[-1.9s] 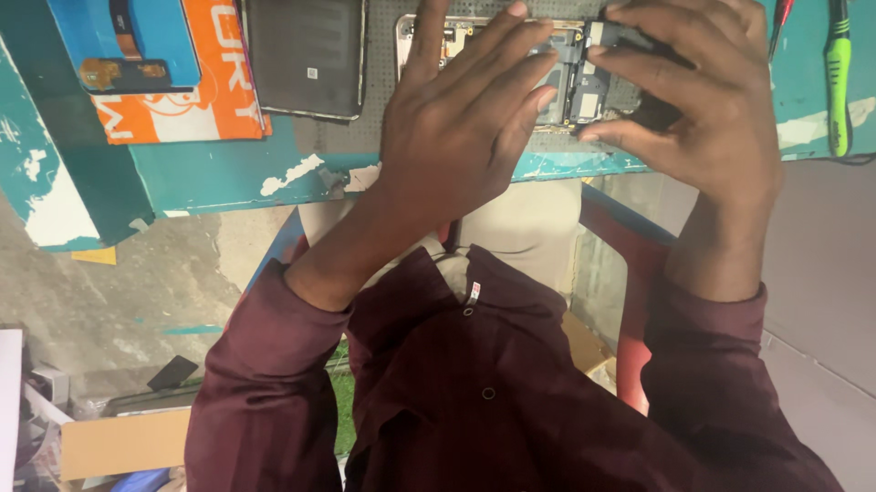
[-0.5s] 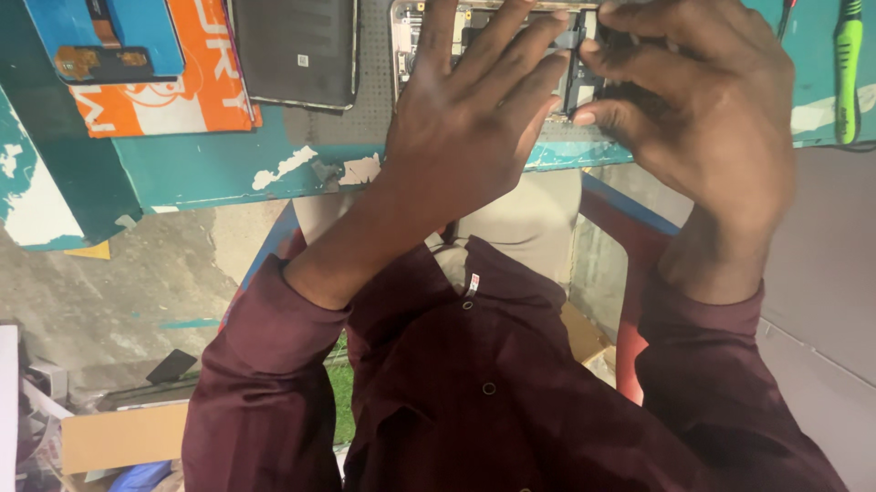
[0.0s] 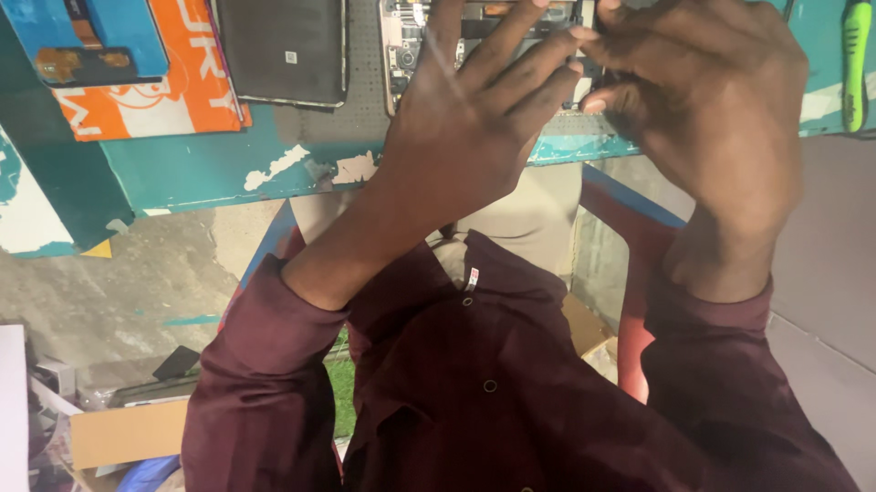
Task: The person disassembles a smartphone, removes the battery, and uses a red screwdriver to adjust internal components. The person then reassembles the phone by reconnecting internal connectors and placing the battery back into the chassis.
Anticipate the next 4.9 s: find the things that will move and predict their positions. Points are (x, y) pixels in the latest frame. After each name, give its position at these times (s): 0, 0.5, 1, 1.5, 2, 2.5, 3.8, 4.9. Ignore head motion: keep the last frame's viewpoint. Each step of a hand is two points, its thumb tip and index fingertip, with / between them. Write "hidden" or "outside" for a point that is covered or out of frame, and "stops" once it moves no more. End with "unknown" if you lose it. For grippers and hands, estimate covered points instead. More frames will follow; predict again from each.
left hand: (537, 104)/(557, 73) (536, 115)/(555, 81) (526, 111)/(561, 85) (533, 103)/(563, 69) (534, 106)/(563, 69) (552, 118)/(552, 72) (543, 92)/(573, 84) (594, 73)/(608, 21)
right hand: (592, 108)/(609, 55) (613, 94)/(619, 55) (615, 87)/(620, 58) (618, 68)/(630, 27) (606, 86)/(625, 21) (596, 97)/(627, 16) (587, 64)/outside (603, 65)/(618, 49)

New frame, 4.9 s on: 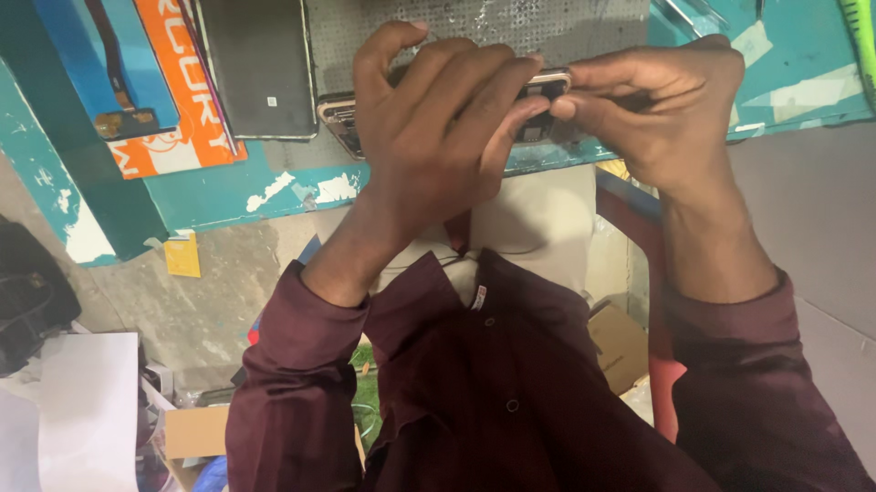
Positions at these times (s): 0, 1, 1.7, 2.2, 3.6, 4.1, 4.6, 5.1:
opened smartphone chassis: (445, 113) (441, 99) (440, 97) (443, 95) (430, 85) (432, 78) stops
left hand: (528, 106)/(525, 63) (535, 61)/(518, 34) (534, 70)/(517, 25) (532, 70)/(518, 12) (495, 36)/outside (466, 48)/outside (485, 46)/outside (501, 33)/(482, 2)
right hand: (556, 92)/(568, 77) (557, 89)/(559, 66) (554, 79)/(554, 63) (554, 76)/(555, 56) (538, 95)/(557, 43) (524, 101)/(551, 39) (532, 86)/(534, 39) (526, 69)/(533, 41)

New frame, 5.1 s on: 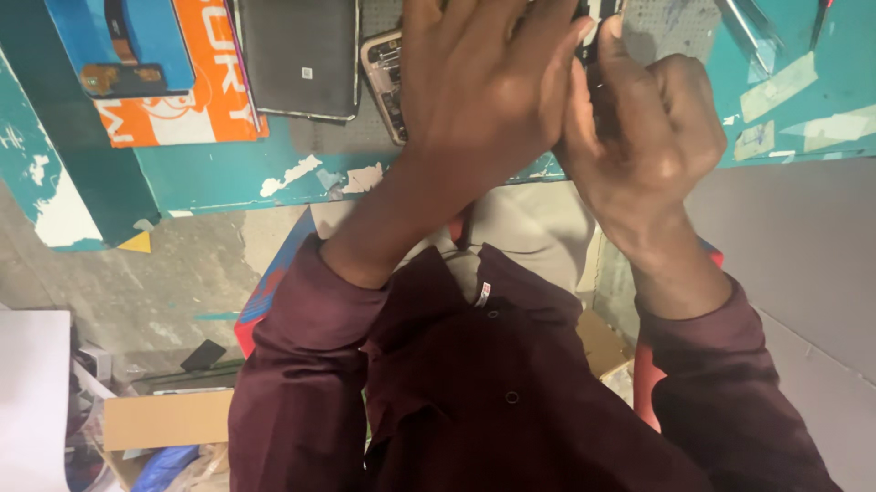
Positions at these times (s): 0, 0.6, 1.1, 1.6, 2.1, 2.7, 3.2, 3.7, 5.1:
left hand: (583, 21)/outside (588, 27)/outside (588, 18)/outside (561, 9)/outside (567, 8)/outside outside/(507, 24) outside/(519, 33) (542, 14)/(525, 47) (562, 15)/(530, 60)
right hand: (585, 63)/(609, 35) (586, 63)/(615, 53) (581, 64)/(618, 57) (563, 92)/(594, 42) (575, 84)/(584, 77) (618, 56)/(597, 67) (626, 41)/(602, 61) (585, 53)/(606, 12) (599, 66)/(600, 56)

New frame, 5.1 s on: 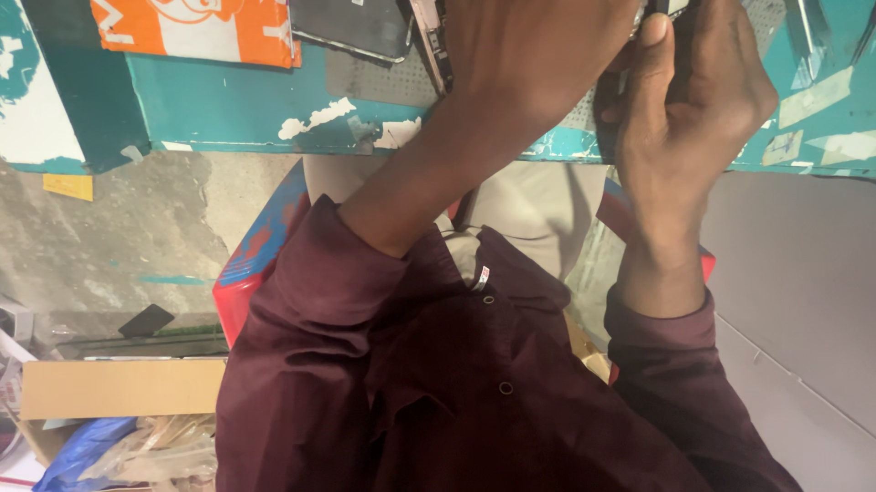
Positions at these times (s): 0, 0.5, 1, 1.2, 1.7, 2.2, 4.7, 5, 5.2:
opened smartphone chassis: (541, 14) (545, 12) (570, 11) (576, 20) (567, 12) outside (592, 7) stops
left hand: outside/(585, 21) outside/(580, 23) outside outside outside/(616, 0) outside unknown
right hand: (669, 31)/(666, 24) (665, 23)/(670, 10) (678, 13)/(667, 10) (674, 22)/(665, 28) (666, 12)/(663, 26) (664, 23)/outside outside outside outside

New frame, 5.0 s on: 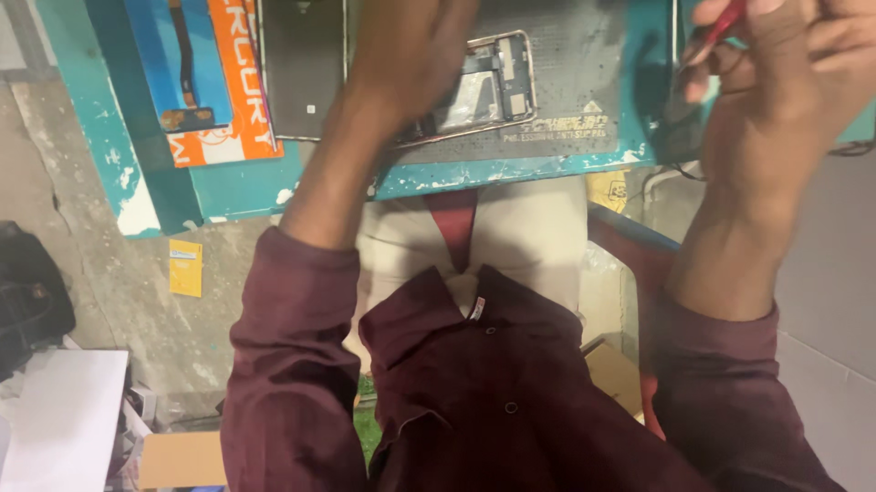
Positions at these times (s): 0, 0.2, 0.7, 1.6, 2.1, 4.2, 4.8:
red screwdriver: (725, 19) (663, 29) (650, 47) (598, 127) (583, 120) (572, 45) (562, 49)
right hand: (766, 4)/(755, 8) (684, 11)/outside (593, 55)/outside (547, 136)/(688, 102) (543, 132)/(668, 111) (526, 62)/outside (541, 71)/(588, 4)

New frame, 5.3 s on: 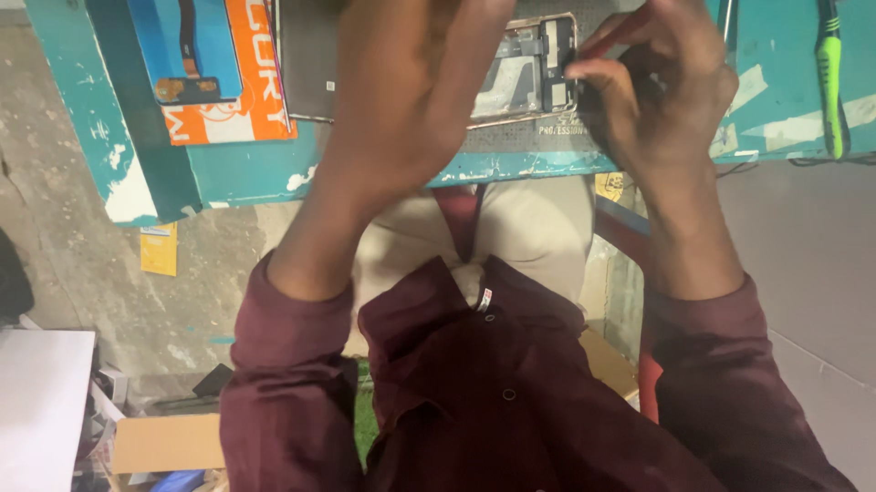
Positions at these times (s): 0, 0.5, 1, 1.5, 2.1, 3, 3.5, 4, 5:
red screwdriver: (616, 33) (620, 31) (623, 31) (656, 62) (607, 149) outside outside outside outside
left hand: (488, 33)/(477, 31) (477, 167)/(484, 151) (486, 177)/(489, 168) (490, 165)/(476, 165) (494, 162)/(473, 153) (529, 50)/(530, 35) (504, 22)/outside (497, 22)/outside (568, 75)/outside
right hand: (579, 52)/outside (579, 49)/outside (570, 16)/outside (602, 57)/outside (553, 154)/(727, 130) (579, 6)/outside outside outside outside

